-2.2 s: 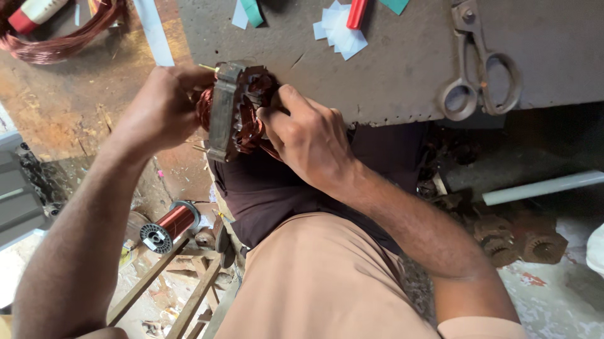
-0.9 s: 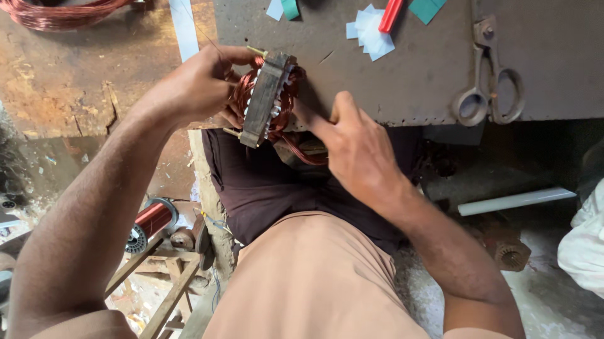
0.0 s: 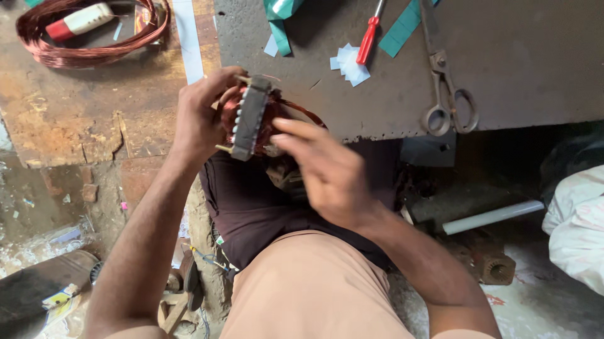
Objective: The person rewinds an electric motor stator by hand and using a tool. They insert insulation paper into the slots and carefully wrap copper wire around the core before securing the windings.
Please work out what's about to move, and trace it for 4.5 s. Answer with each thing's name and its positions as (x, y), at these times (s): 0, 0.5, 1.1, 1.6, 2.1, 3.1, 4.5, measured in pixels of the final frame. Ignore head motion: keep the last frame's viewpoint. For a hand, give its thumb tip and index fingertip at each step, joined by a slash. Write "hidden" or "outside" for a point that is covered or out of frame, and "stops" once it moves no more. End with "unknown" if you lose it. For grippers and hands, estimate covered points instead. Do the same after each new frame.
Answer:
motor stator with copper windings: (251, 117) (252, 125) (257, 124) (252, 129) (258, 136) (261, 126) (263, 128)
left hand: (242, 95)/(246, 71) (257, 105)/(270, 80) (267, 102)/(270, 76) (260, 103)/(272, 83) (264, 108)/(280, 85) (259, 116)/(261, 86) (268, 128)/(267, 123)
right hand: (303, 148)/(286, 133) (333, 139)/(324, 132) (336, 175)/(324, 148) (343, 126)/(331, 116) (292, 169)/(279, 162) (292, 140)/(299, 139) (289, 137)/(293, 132)

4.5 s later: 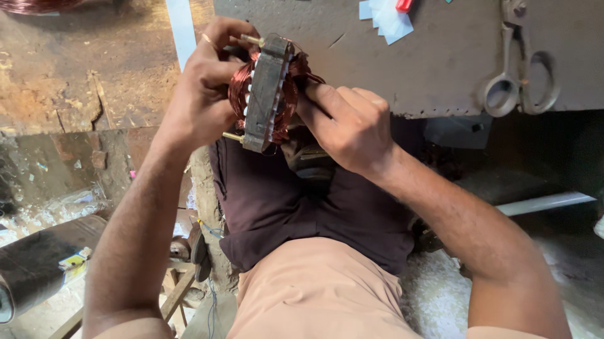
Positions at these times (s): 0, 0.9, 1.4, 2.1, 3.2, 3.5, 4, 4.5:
motor stator with copper windings: (267, 92) (263, 98) (263, 97) (259, 95) (250, 97) stops
left hand: (274, 94)/(273, 86) (259, 95)/(262, 83) (256, 94)/(259, 83) (254, 93)/(256, 77) (238, 108)/(242, 72) (239, 93)/(238, 82) (236, 104)/(239, 71) (239, 112)/(245, 72)
right hand: (300, 105)/(304, 99) (285, 104)/(307, 101) (291, 109)/(293, 89) (278, 113)/(285, 88) (277, 106)/(283, 94) (276, 109)/(283, 91) (277, 111)/(282, 93) (281, 109)/(281, 91)

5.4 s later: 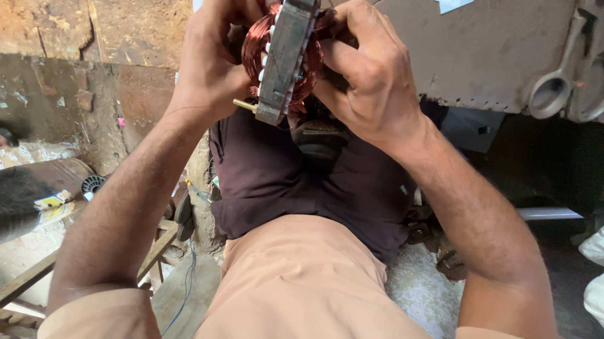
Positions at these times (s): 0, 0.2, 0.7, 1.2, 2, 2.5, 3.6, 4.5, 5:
motor stator with copper windings: (285, 59) (285, 62) (292, 56) (300, 52) (303, 42) (304, 45) (300, 53) stops
small white insulation paper piece: hidden hidden hidden hidden hidden hidden (390, 78) (344, 162) (338, 79)
left hand: (286, 50)/(262, 28) (285, 48)/(279, 11) (292, 51)/(295, 27) (285, 38)/(285, 31) (296, 32)/outside (297, 30)/outside (334, 153)/(332, 145) (336, 163)/(342, 153) (151, 71)/(158, 76)
right hand: (309, 72)/(319, 52) (309, 76)/(319, 55) (307, 73)/(317, 55) (326, 75)/(315, 65) (340, 79)/(332, 70) (333, 81)/(335, 78) (386, 104)/(393, 91) (351, 166)/(357, 156) (342, 94)/(350, 83)

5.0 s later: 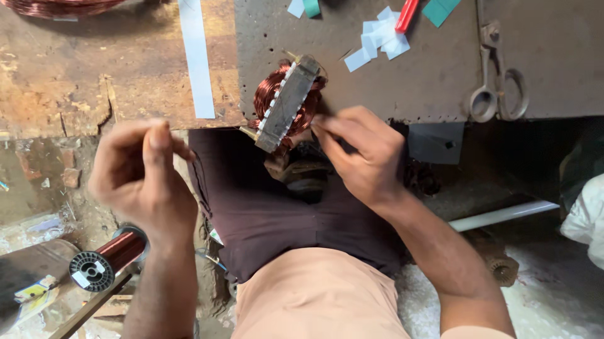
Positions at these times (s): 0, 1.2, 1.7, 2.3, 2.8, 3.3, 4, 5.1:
motor stator with copper windings: (288, 104) (285, 102) (281, 98) (278, 99) stops
left hand: (165, 132)/(171, 135) (277, 97)/(280, 67) (276, 89)/(275, 68) (273, 90)/(275, 70) (269, 90)/(276, 66) (268, 90)/(272, 68) (276, 84)/(268, 73) (274, 84)/(279, 69)
right hand: (321, 130)/(326, 121) (306, 122)/(311, 115) (305, 116)/(308, 112) (304, 113)/(300, 107) (303, 112)/(305, 110) (308, 113)/(311, 109) (305, 112)/(318, 112) (301, 106)/(302, 104)

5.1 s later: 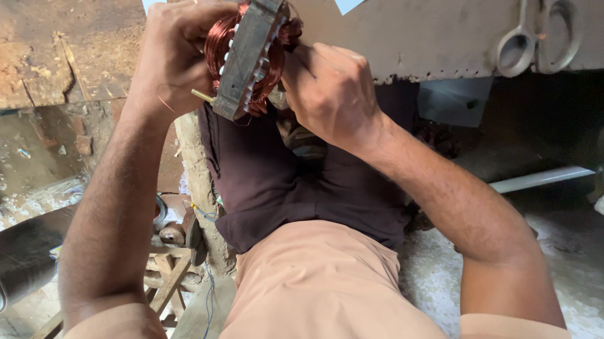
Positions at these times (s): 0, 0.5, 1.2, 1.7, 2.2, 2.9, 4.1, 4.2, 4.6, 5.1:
red-handled screwdriver: hidden hidden (310, 102) hidden hidden hidden (304, 92) (301, 87) (296, 83) (291, 77)
left hand: (249, 41)/(254, 20) (242, 38)/(247, 20) (245, 41)/(250, 28) (245, 43)/(242, 40) (245, 38)/(242, 44) (243, 40)/(245, 42) (242, 40)/(246, 37) (245, 40)/(250, 37) (242, 38)/(249, 38) (261, 53)/(258, 35)
right hand: (286, 67)/(288, 65) (360, 12)/(362, 28) (330, 117)/(319, 87) (298, 91)/(279, 73) (305, 95)/(278, 72) (303, 88)/(289, 75) (288, 81)/(286, 60) (285, 77)/(284, 56) (282, 64)/(281, 53) (292, 63)/(305, 63)

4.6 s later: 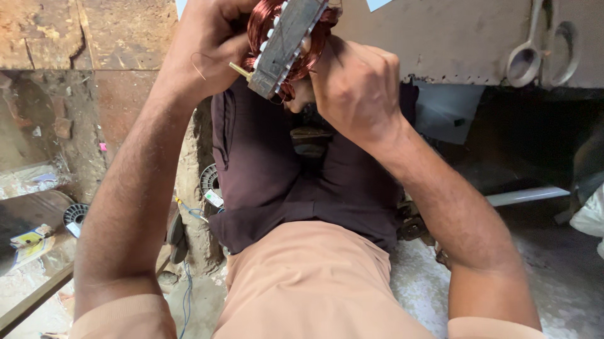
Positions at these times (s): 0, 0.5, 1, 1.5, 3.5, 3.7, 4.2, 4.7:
motor stator with copper windings: (286, 43) (282, 47) (285, 45) (285, 48) (288, 48) (286, 49) (290, 59) (290, 47)
red-handled screwdriver: (325, 73) (319, 68) (320, 72) (322, 71) hidden outside hidden hidden
left hand: (273, 26)/(279, 28) (289, 44)/(287, 26) (274, 32)/(277, 27) (275, 45)/(278, 38) (288, 58)/outside (291, 53)/outside (274, 32)/(305, 5) (266, 31)/outside
right hand: (310, 55)/(311, 43) (318, 57)/(331, 58) (318, 69)/(322, 59) (318, 72)/(318, 56) outside/(449, 0) (339, 48)/(357, 33) (311, 41)/(333, 32) (307, 50)/(308, 23)

